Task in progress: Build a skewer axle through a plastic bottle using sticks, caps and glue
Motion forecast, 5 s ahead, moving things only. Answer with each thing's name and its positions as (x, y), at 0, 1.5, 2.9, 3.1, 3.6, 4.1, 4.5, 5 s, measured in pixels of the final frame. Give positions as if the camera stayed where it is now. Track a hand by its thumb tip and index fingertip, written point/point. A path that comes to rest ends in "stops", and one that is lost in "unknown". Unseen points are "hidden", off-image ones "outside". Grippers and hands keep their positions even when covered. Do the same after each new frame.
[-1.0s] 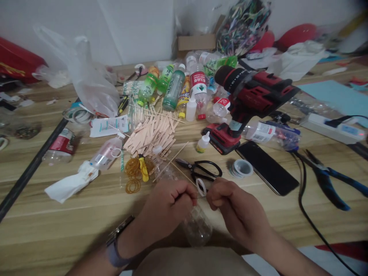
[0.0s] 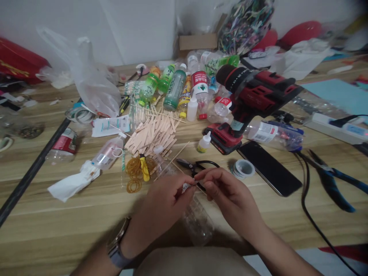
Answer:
white plastic ring with thin thread: (194, 176) (188, 188) (190, 186) (192, 192) (197, 202) (199, 206) stops
left hand: (191, 187)/(195, 190) (193, 187)/(191, 190) (192, 179)/(190, 188) (192, 181)/(190, 189) (192, 189)/(190, 193) (194, 189)/(190, 197) (192, 186)/(192, 197) (198, 195)/(190, 202)
right hand: (203, 180)/(203, 188) (194, 186)/(193, 188) (189, 188)/(190, 187) (192, 188)/(192, 188) (192, 193)/(195, 197) (191, 194)/(201, 200) stops

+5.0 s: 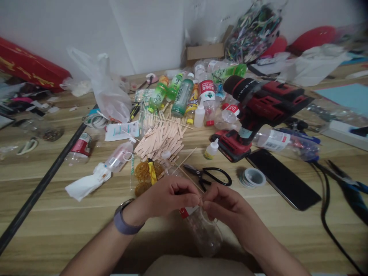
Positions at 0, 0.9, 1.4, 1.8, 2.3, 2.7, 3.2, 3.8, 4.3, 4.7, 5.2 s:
white plastic ring with thin thread: (209, 215) (206, 201) (205, 194) (208, 200) (207, 207) (205, 213) (205, 192) (217, 209) (217, 222) (216, 195) (210, 209)
left hand: (207, 203)/(199, 210) (204, 200)/(199, 204) (204, 198)/(198, 200) (202, 200)/(199, 201) (194, 196)/(200, 199) (201, 201)/(204, 206) (187, 195)/(196, 200) (188, 204)/(202, 215) (189, 211)/(204, 223) (190, 198)/(201, 207) (195, 200)/(191, 215)
right hand: (199, 201)/(210, 210) (206, 194)/(203, 201) (210, 200)/(203, 205) (202, 199)/(199, 194) (206, 203)/(200, 212) (203, 203)/(204, 206) (228, 194)/(232, 205) (223, 207)/(221, 215) (223, 219)/(219, 228) (223, 220)/(213, 232) (221, 226)/(213, 241)

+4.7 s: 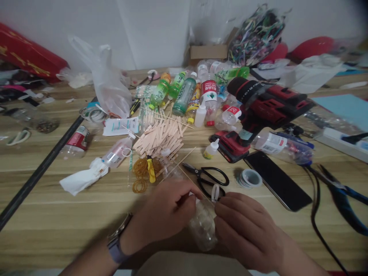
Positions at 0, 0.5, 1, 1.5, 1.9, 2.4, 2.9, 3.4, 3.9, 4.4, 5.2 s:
white plastic ring with thin thread: (216, 193) (210, 207) hidden hidden hidden (209, 198) (203, 189) (204, 181) (205, 189) hidden hidden
left hand: (190, 196)/(199, 204) (194, 198)/(191, 212) (204, 196)/(200, 212) (199, 195)/(197, 208) (201, 201)/(197, 212) (202, 194)/(204, 188) (202, 192)/(201, 200) (205, 185)/(206, 196) (205, 198)/(204, 212) (201, 190)/(201, 199) (202, 194)/(202, 199)
right hand: (222, 217)/(211, 229) (221, 223)/(211, 238) (211, 217)/(209, 235) (207, 207)/(205, 224) (210, 208)/(211, 225) (223, 194)/(220, 205) (217, 200)/(206, 202) (208, 206)/(191, 210) (210, 195)/(203, 201) (204, 193)/(200, 191) (210, 194)/(207, 200)

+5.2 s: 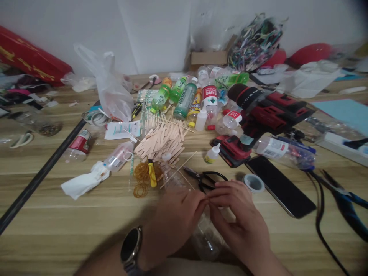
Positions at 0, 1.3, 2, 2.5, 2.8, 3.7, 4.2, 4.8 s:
white plastic ring with thin thread: hidden (204, 197) (209, 194) (207, 193) (207, 194) (207, 198) (208, 205) hidden
left hand: (205, 200)/(204, 205) (206, 200)/(207, 204) (207, 199)/(203, 203) (201, 197)/(205, 201) (202, 201)/(205, 207) (206, 195)/(204, 201) (200, 191)/(198, 198) (204, 188)/(198, 200)
right hand: (212, 200)/(210, 206) (208, 198)/(206, 201) (213, 197)/(209, 200) (212, 198)/(209, 206) (211, 199)/(210, 206) (213, 200)/(210, 207) (225, 203)/(227, 217) (207, 193)/(205, 201)

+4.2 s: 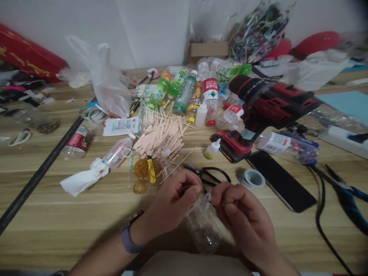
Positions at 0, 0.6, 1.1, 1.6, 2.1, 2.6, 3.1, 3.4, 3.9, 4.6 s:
white plastic ring with thin thread: (207, 201) hidden hidden hidden hidden (209, 197) (206, 191) (203, 189) (203, 193) hidden
left hand: (200, 187)/(197, 194) (203, 184)/(197, 196) (196, 191)/(203, 200) (201, 200)/(210, 207) (198, 203)/(210, 207) (204, 191)/(207, 194) (208, 196)/(211, 204) (203, 197)/(210, 206) (199, 200)/(199, 211) (199, 204)/(202, 210)
right hand: (225, 199)/(227, 213) (206, 189)/(204, 197) (217, 194)/(207, 198) (224, 203)/(209, 202) (223, 202)/(209, 202) (216, 188)/(215, 200) (223, 192)/(220, 202) (215, 193)/(215, 206) (214, 194)/(213, 206) (211, 196)/(210, 209)

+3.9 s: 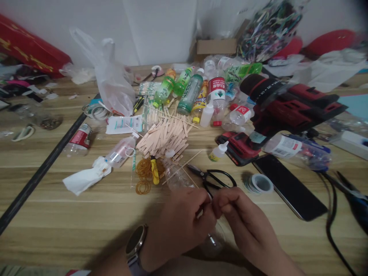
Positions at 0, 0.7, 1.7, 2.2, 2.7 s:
white plastic ring with thin thread: (209, 198) hidden (215, 198) (218, 196) (214, 191)
left hand: (205, 205)/(205, 217) (205, 209)/(208, 215) (209, 203)/(209, 217) (214, 204)/(218, 212) (212, 193)/(212, 200)
right hand: (221, 200)/(221, 213) (219, 202)/(218, 217) (236, 197)/(231, 211) (236, 199)/(231, 210) (218, 191)/(216, 201)

